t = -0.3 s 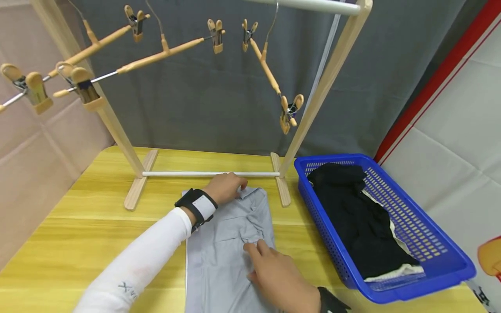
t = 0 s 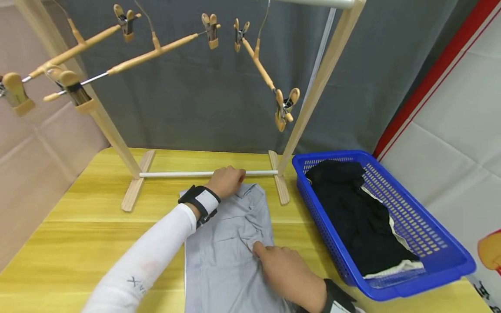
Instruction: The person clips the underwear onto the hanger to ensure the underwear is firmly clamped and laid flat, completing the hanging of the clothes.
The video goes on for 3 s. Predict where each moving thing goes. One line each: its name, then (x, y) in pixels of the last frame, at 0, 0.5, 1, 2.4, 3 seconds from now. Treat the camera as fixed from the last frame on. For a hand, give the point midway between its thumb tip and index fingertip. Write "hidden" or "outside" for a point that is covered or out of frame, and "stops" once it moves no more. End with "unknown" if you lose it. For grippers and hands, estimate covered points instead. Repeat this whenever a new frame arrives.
grey boxer underwear: (231, 252) (238, 252) (238, 254) (242, 250) (241, 249)
left hand: (241, 183) (256, 204) (276, 204) (245, 187) (254, 115)
right hand: (263, 261) (292, 259) (263, 265) (271, 271) (270, 215)

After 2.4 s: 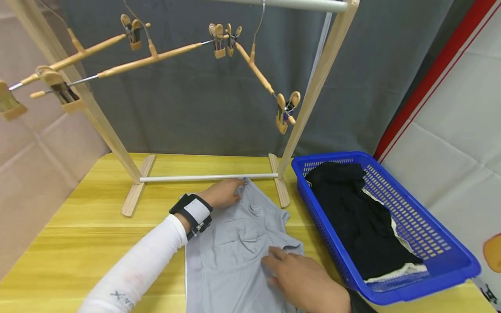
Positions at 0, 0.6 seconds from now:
left hand: (244, 190) (251, 119)
right hand: (270, 275) (266, 219)

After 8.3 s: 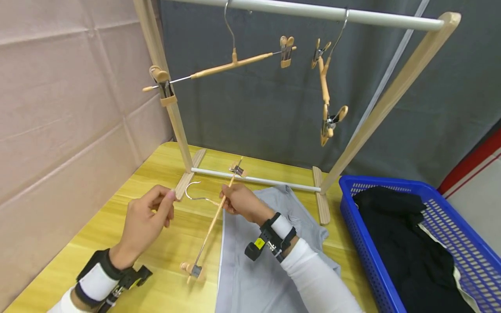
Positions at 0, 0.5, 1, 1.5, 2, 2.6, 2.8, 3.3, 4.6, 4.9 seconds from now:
grey boxer underwear: (268, 261) (268, 261) (268, 261) (268, 261) (268, 261) (270, 253) stops
wooden clip hanger: (220, 207) (207, 235) (207, 243) (208, 245) (209, 244) (210, 245) (210, 245) (210, 242) (213, 242) (214, 241)
left hand: (175, 200) (189, 185) (209, 205) (210, 199) (215, 199) (216, 199) (216, 200) (215, 196) (217, 194) (219, 194)
right hand: (221, 195) (207, 225) (206, 234) (206, 238) (216, 223) (231, 192) (233, 196) (237, 198) (234, 194) (235, 194)

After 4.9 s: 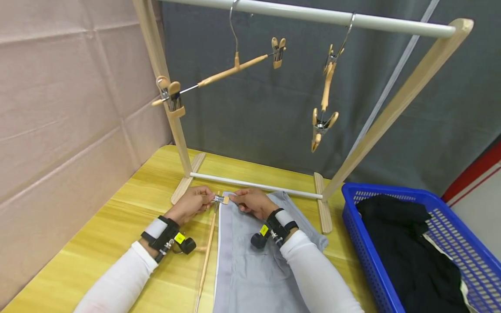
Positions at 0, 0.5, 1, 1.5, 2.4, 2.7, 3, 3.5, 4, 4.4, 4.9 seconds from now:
wooden clip hanger: (208, 249) (209, 247) (208, 243) (209, 243) (208, 244) (209, 247) (209, 248) (207, 251) (213, 231) (215, 227) (217, 226)
left hand: (216, 199) (218, 196) (217, 195) (211, 200) (198, 273) (193, 294) (192, 312) outside (176, 296) (178, 285) (177, 279)
right hand: (232, 199) (233, 195) (234, 221) (229, 271) (217, 303) (218, 309) (218, 309) (219, 312) (202, 297) (199, 290) (198, 289)

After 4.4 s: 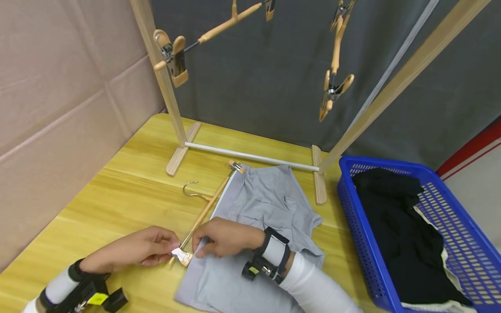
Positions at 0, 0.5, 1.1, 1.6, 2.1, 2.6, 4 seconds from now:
grey boxer underwear: (257, 229) (255, 228) (252, 230) (246, 238) (246, 238) (231, 235) (171, 182)
wooden clip hanger: (212, 200) (214, 199) (217, 199) (216, 208) (214, 209) (204, 184) (174, 90)
left hand: (176, 253) (175, 248) (178, 250) (186, 254) (193, 269) (183, 236) (169, 134)
right hand: (197, 258) (196, 257) (193, 251) (204, 224) (212, 221) (202, 197) (171, 94)

